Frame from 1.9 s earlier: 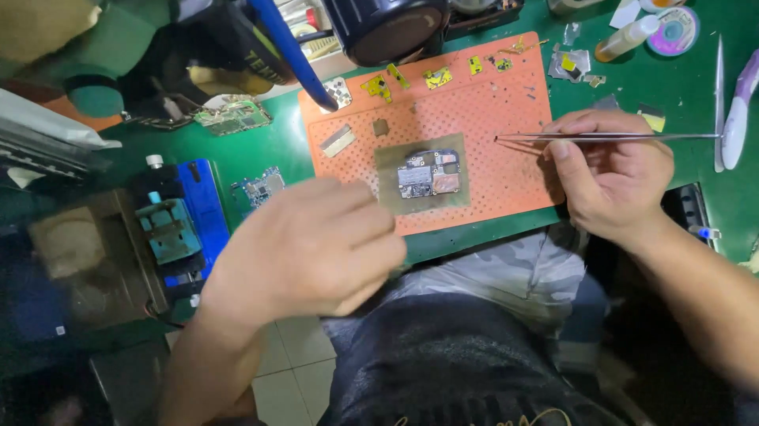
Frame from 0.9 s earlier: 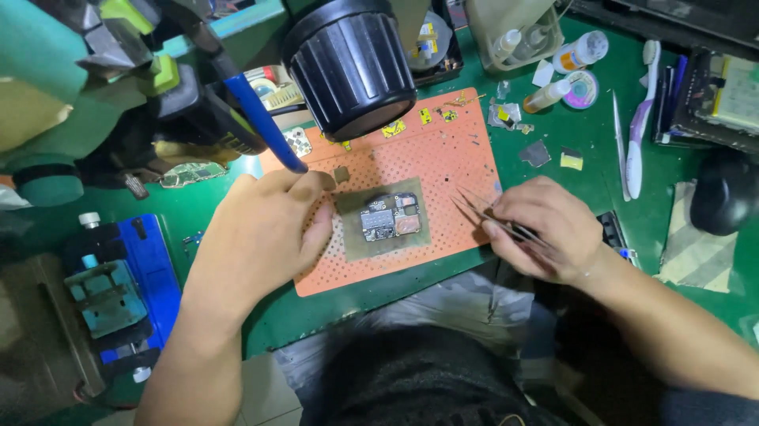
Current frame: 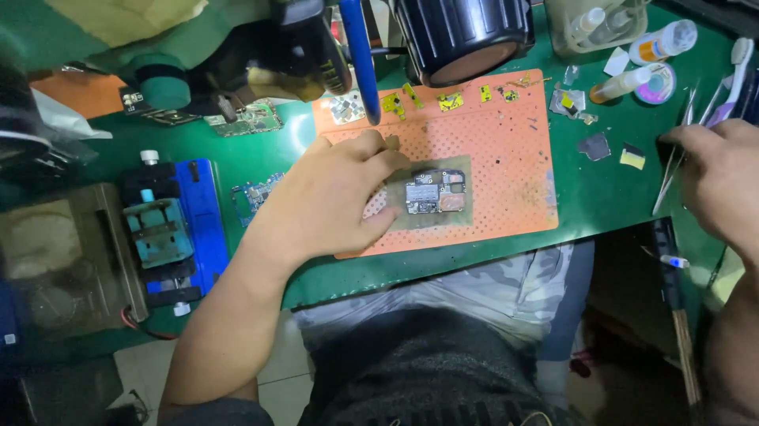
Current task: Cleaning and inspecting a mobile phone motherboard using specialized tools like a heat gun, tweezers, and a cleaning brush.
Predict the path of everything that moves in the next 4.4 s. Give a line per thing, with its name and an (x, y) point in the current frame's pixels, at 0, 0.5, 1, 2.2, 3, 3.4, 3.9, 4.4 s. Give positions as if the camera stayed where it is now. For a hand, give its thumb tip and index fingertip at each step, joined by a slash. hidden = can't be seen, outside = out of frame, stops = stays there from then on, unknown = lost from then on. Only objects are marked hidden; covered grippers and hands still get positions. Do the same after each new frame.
desoldering wick spool: (655, 83) (655, 83) (655, 83) (655, 83) (699, 66) (470, 273) (422, 278) (421, 272)
small white cotton wad: hidden hidden hidden (694, 98) (570, 165) stops
left hand: (396, 201)/(396, 169) (404, 209)/(408, 171) (404, 201)/(406, 161) (405, 188)/(399, 155) (409, 170)/(417, 154) (446, 287)/(459, 258) (428, 280)/(429, 279) (423, 273)/(426, 274)
right hand: (678, 156)/(671, 131) (672, 110)/(697, 88) (663, 26)/(696, 0) (712, 88)/(698, 109) (685, 81)/(696, 73) (486, 287)/(485, 277) (458, 218)/(479, 161) (458, 200)/(471, 163)

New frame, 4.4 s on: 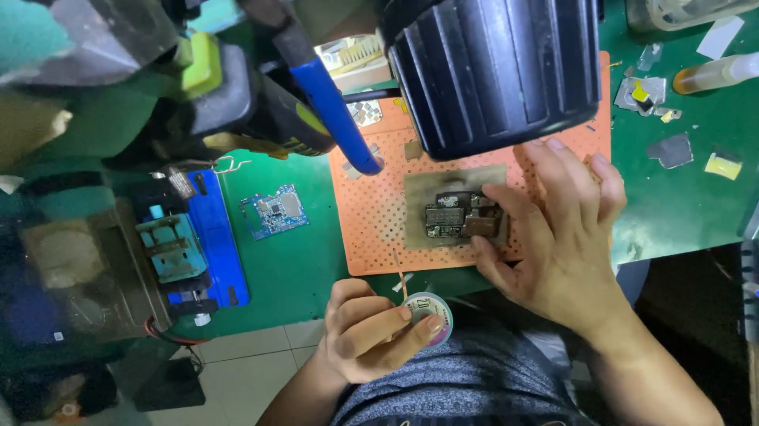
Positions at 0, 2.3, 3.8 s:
phone motherboard: (463, 215) (467, 239) (467, 239)
desoldering wick spool: (427, 319) (439, 329) (447, 328)
left hand: (433, 310)/(433, 321) (427, 339)/(436, 333) (435, 343)/(439, 331)

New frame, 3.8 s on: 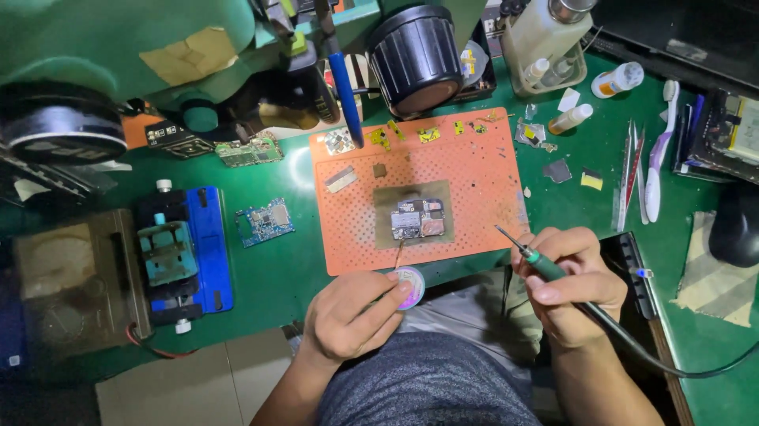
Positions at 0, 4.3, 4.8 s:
phone motherboard: (417, 219) (417, 219) (414, 203)
desoldering wick spool: (407, 288) (403, 274) (412, 263)
green-handled soldering iron: (557, 276) hidden (455, 195)
left hand: (399, 306)/(401, 289) (396, 290)/(400, 275) (410, 271)/(405, 269)
right hand: (535, 282)/(545, 296) (683, 129)/(658, 132) (433, 220)/(436, 202)

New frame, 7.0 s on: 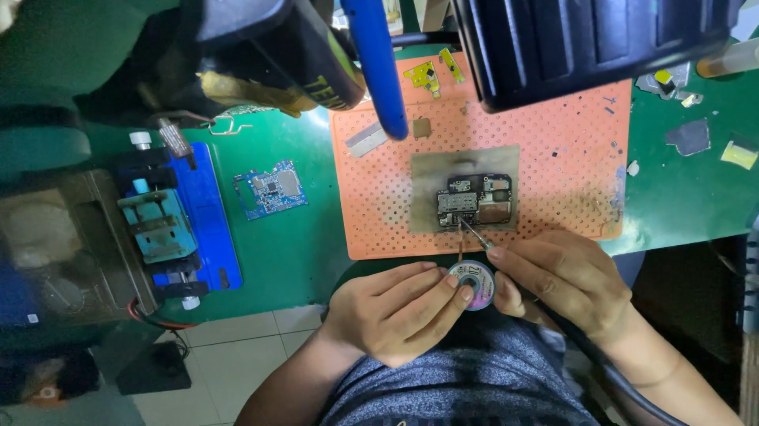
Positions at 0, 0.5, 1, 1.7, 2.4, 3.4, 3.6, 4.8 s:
desoldering wick spool: (471, 285) (475, 288) (475, 287) (475, 288) (475, 288) (475, 288) (475, 288) (438, 301)
green-handled soldering iron: (534, 292) (537, 292) (536, 291) (537, 290) (539, 291) (538, 291) (539, 291) (571, 234)
left hand: (459, 306)/(468, 295) (459, 309)/(468, 300) (458, 308)/(468, 298) (457, 310)/(468, 300) (459, 308)/(469, 299) (458, 308)/(469, 299) (460, 307)/(468, 298) (439, 315)/(432, 313)
right hand: (494, 278)/(492, 258) (501, 282)/(494, 256) (500, 281)/(494, 256) (500, 279)/(495, 255) (502, 279)/(497, 255) (501, 280)/(496, 254) (502, 279)/(496, 254) (529, 266)/(536, 226)

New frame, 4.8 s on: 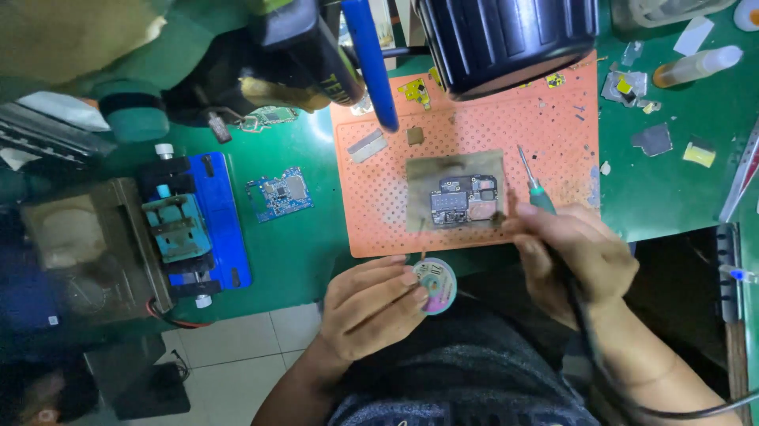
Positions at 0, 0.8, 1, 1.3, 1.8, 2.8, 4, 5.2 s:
phone motherboard: (464, 201) (447, 220) (446, 216) (444, 233) (446, 226) stops
desoldering wick spool: (433, 285) (425, 298) (427, 299) (439, 293) (468, 273) stops
green-handled soldering iron: (548, 219) (505, 208) (489, 211) (489, 219) (543, 257) (531, 278) stops
left hand: (435, 299)/(428, 295) (425, 318)/(410, 308) (422, 315)/(414, 308) (434, 305)/(430, 299) (456, 283)/(463, 280) (459, 291)/(464, 283) stops
right hand: (513, 248)/(518, 214) (436, 252)/(470, 218) (437, 249)/(470, 217) (468, 250)/(470, 224) (532, 266)/(528, 231) (496, 268)/(488, 248) stops

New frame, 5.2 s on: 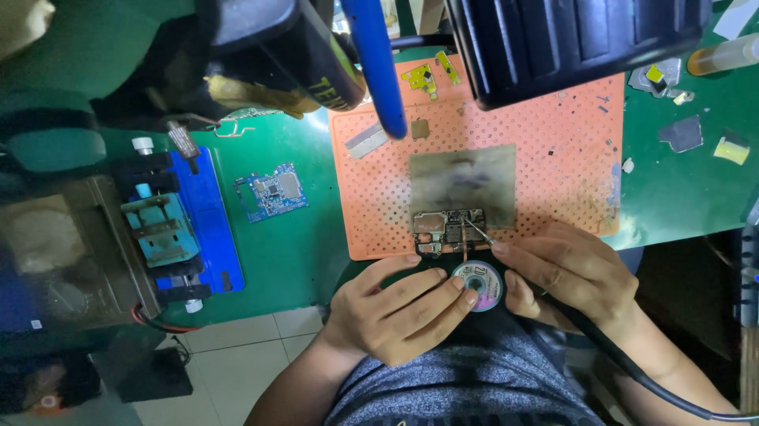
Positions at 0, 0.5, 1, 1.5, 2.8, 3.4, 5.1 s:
desoldering wick spool: (478, 286) (478, 287) (479, 285) (481, 287) (480, 287) (480, 287) (341, 233)
left hand: (462, 303)/(474, 296) (466, 303)/(475, 296) (466, 302)/(475, 295) (467, 304)/(478, 297) (469, 304)/(479, 296) (469, 303)/(478, 296) (353, 243)/(330, 231)

